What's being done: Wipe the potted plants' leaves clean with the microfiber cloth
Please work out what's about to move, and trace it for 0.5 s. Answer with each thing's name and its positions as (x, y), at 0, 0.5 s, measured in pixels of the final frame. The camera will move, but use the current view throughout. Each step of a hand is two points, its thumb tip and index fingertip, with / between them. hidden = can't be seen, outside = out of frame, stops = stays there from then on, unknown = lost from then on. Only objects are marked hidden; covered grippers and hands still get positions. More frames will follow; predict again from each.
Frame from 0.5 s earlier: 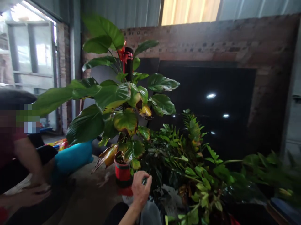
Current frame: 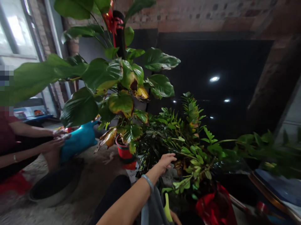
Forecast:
left hand: (176, 160)/(176, 155) (145, 161)/(143, 162)

